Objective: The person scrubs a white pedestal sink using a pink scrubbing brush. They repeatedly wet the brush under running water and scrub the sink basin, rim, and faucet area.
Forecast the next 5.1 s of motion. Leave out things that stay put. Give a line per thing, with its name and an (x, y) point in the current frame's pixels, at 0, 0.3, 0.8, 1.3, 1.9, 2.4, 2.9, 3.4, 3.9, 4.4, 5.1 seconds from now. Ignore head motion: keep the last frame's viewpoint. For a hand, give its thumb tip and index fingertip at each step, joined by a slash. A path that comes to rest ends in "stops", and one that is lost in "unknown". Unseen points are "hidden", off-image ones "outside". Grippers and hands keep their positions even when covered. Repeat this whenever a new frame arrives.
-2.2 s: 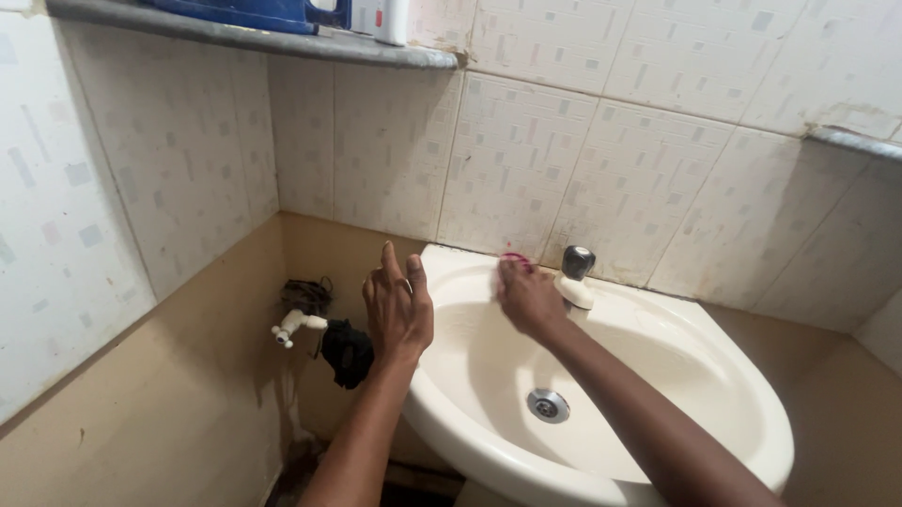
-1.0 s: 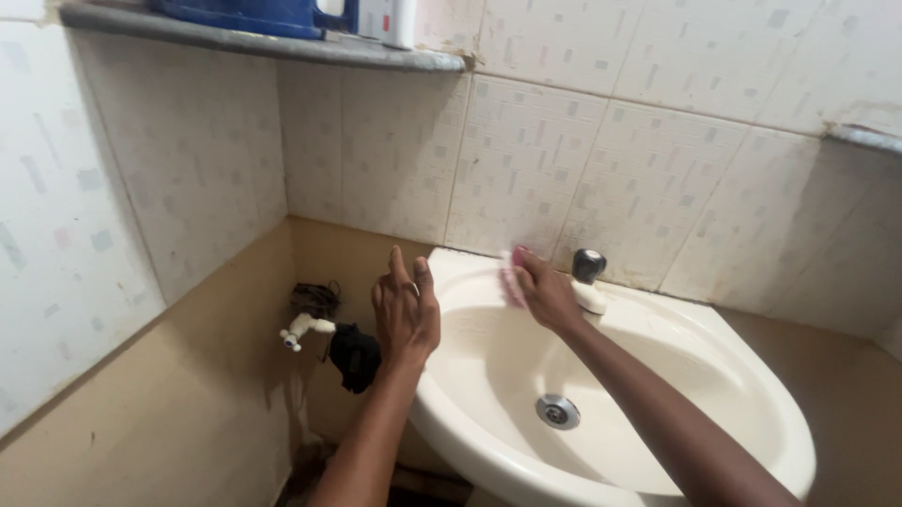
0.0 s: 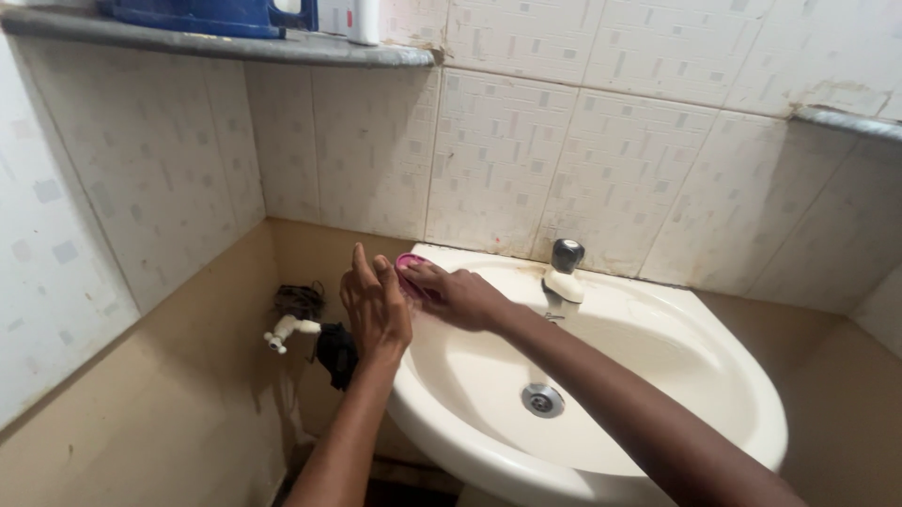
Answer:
pink scrubbing brush: (413, 273) (510, 273) (500, 263) (459, 270) (516, 259) (459, 274) (453, 306) (440, 324) (425, 298) (437, 315) (402, 299)
left hand: (378, 260)/(353, 246) (400, 262)/(367, 247) (409, 267)/(374, 246) (405, 262)/(372, 246) (405, 261)/(372, 246) (399, 260)/(369, 247) (394, 261)/(367, 248) (393, 258)/(364, 247) (371, 261)/(350, 245) (325, 280)/(312, 263) (251, 331)/(256, 290)
right hand: (425, 306)/(411, 272) (509, 283)/(505, 268) (498, 285)/(500, 284) (457, 284)/(460, 277) (502, 264)/(507, 254) (449, 302)/(447, 268) (476, 347)/(445, 321) (478, 342)/(441, 338) (429, 332)/(416, 287) (431, 342)/(421, 299) (407, 321)/(391, 307)

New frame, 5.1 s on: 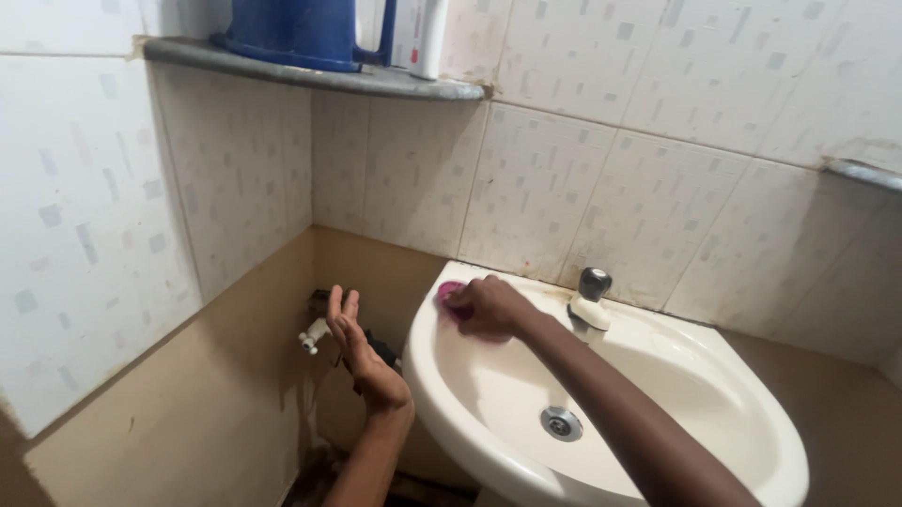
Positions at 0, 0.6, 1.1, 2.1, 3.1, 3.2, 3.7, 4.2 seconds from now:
pink scrubbing brush: (457, 306) (453, 269) (553, 284) (490, 292) (468, 262) (466, 258) (554, 289) hidden
left hand: (335, 319)/(335, 285) (378, 314)/(365, 282) (461, 295)/(432, 263) (473, 293)/(445, 265) (469, 292)/(435, 263) (472, 291)/(437, 262) (472, 290)/(443, 267) (476, 291)/(454, 273)
right hand: (460, 326)/(445, 313) (447, 277)/(452, 280) (546, 303)/(544, 285) (481, 317)/(483, 299) (457, 267)/(463, 267) (457, 260)/(463, 266) (554, 309)/(553, 291) (545, 305)/(546, 300)

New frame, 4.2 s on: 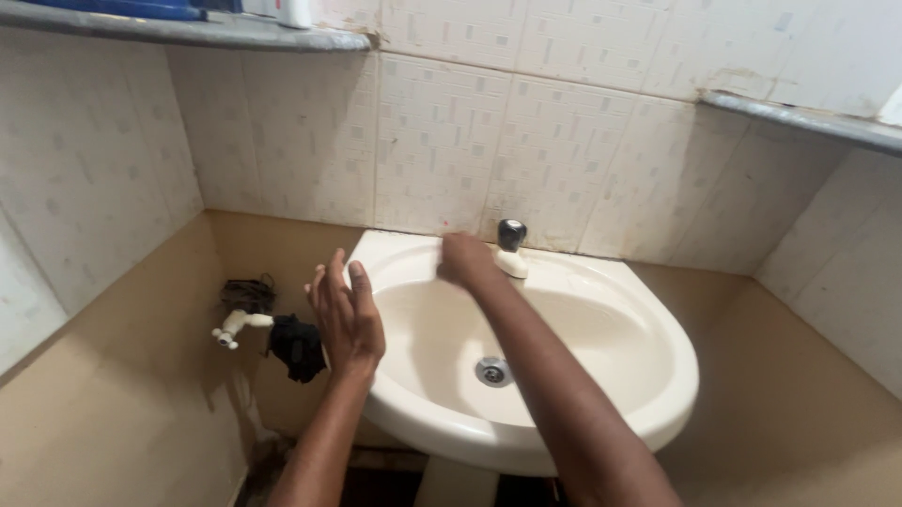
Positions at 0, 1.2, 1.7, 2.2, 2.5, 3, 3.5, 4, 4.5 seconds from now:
pink scrubbing brush: hidden (511, 307) (592, 259) (559, 292) (561, 301) (553, 315) (554, 323) (551, 330) (545, 330)
left hand: (355, 265)/(338, 247) (382, 273)/(344, 256) (497, 234)/(479, 205) (528, 239)/(536, 229) (525, 234)/(531, 223) (522, 237)/(528, 226) (533, 235)/(514, 226) stops
right hand: (447, 265)/(449, 260) (519, 333)/(495, 287) (580, 265)/(589, 243) (561, 317)/(566, 270) (572, 323)/(570, 282) (568, 339)/(550, 282) (560, 354)/(551, 291) (551, 338)/(541, 301) (548, 311)/(540, 312)

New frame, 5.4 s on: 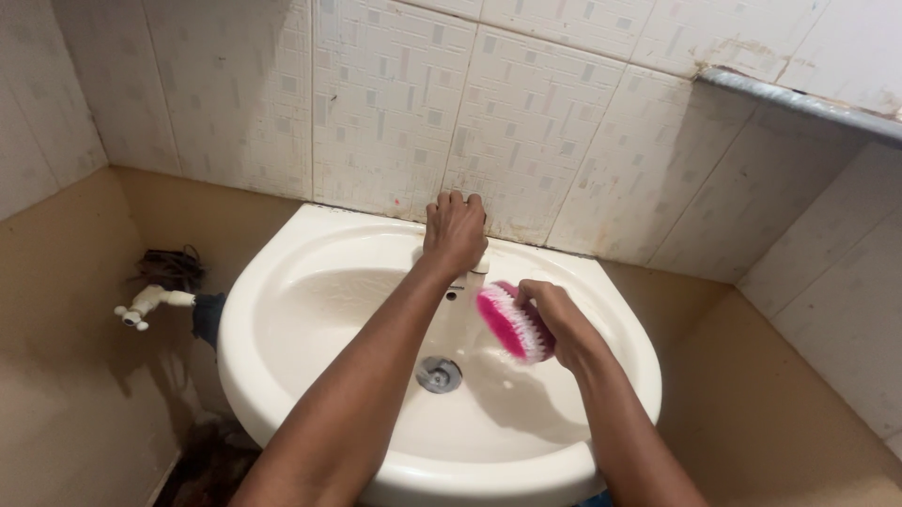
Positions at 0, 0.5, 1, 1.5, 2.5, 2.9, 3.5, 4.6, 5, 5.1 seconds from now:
pink scrubbing brush: (513, 323) (548, 279) (525, 263) (518, 258) (551, 285) (511, 263) (543, 281) (500, 324) (529, 328) (569, 342)
dark chrome faucet knob: (478, 218) (466, 211) (473, 216) (469, 207) (458, 211) (461, 209) (466, 207) hidden hidden hidden
left hand: (470, 229)/(472, 209) (469, 228)/(476, 212) (466, 227)/(481, 209) (467, 232)/(475, 211) (475, 236)/(488, 204) (492, 247)/(489, 204) (482, 236)/(495, 202) (484, 231)/(490, 224) stops
right hand: (520, 299)/(516, 312) (545, 295)/(534, 264) (529, 282)/(517, 253) (518, 274)/(506, 249) (557, 321)/(546, 284) (509, 281)/(496, 256) (544, 318)/(535, 276) (513, 328)/(488, 317) (539, 342)/(508, 344) (597, 355)/(564, 346)

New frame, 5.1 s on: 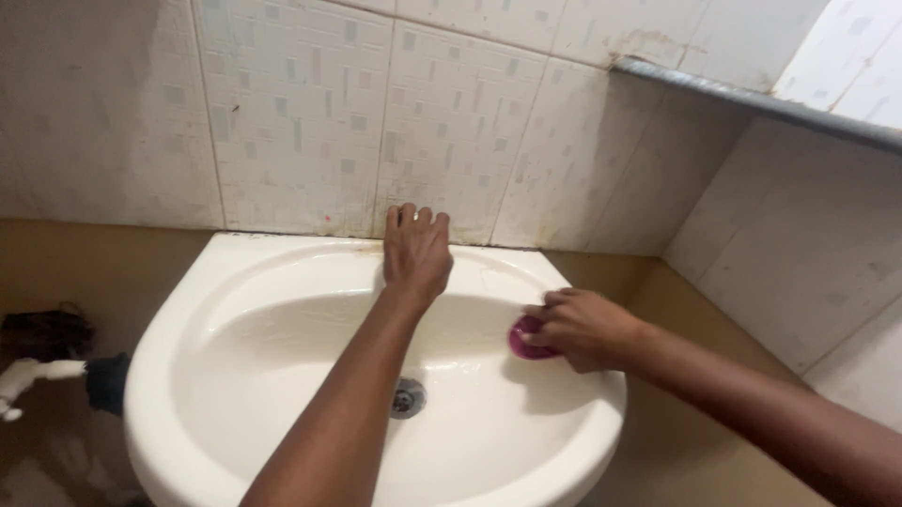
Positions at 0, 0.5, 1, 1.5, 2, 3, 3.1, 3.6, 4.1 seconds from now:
pink scrubbing brush: (533, 338) (471, 398) (491, 405) (557, 285) (541, 282) (534, 284) (508, 266) (483, 262) (467, 260)
left hand: (428, 241)/(437, 230) (431, 242)/(439, 236) (430, 242)/(439, 239) (431, 244)/(440, 225) (427, 240)/(437, 227) (431, 235)/(438, 214) (433, 237)/(438, 218) (432, 241)/(440, 226) (445, 255)/(443, 225)
right hand: (562, 346)/(528, 343) (499, 417)/(466, 407) (525, 422)/(488, 408) (562, 309)/(553, 291) (537, 304)/(534, 283) (528, 305)/(526, 274) (509, 283)/(510, 276) (494, 287)/(490, 257) (460, 282)/(453, 259)

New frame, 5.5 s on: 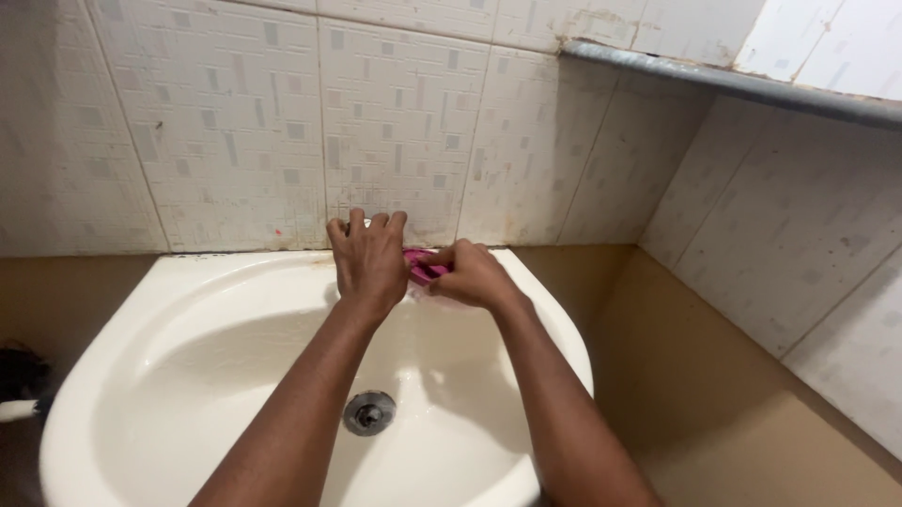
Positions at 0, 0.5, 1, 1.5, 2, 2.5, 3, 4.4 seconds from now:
pink scrubbing brush: (428, 270) (484, 266) (480, 260) (474, 261) (484, 267) (466, 260) (465, 259) (463, 271)
left hand: (399, 257)/(399, 224) (390, 254)/(398, 226) (389, 256)/(395, 227) (389, 252)/(395, 232) (383, 251)/(396, 231) (386, 252)/(396, 232) (384, 248)/(398, 213) (379, 244)/(393, 194)
right hand: (433, 286)/(429, 258) (470, 262)/(480, 255) (474, 277)/(475, 250) (474, 270)/(476, 251) (490, 271)/(482, 251) (455, 265)/(466, 252) (456, 268)/(464, 254) (453, 275)/(464, 268)

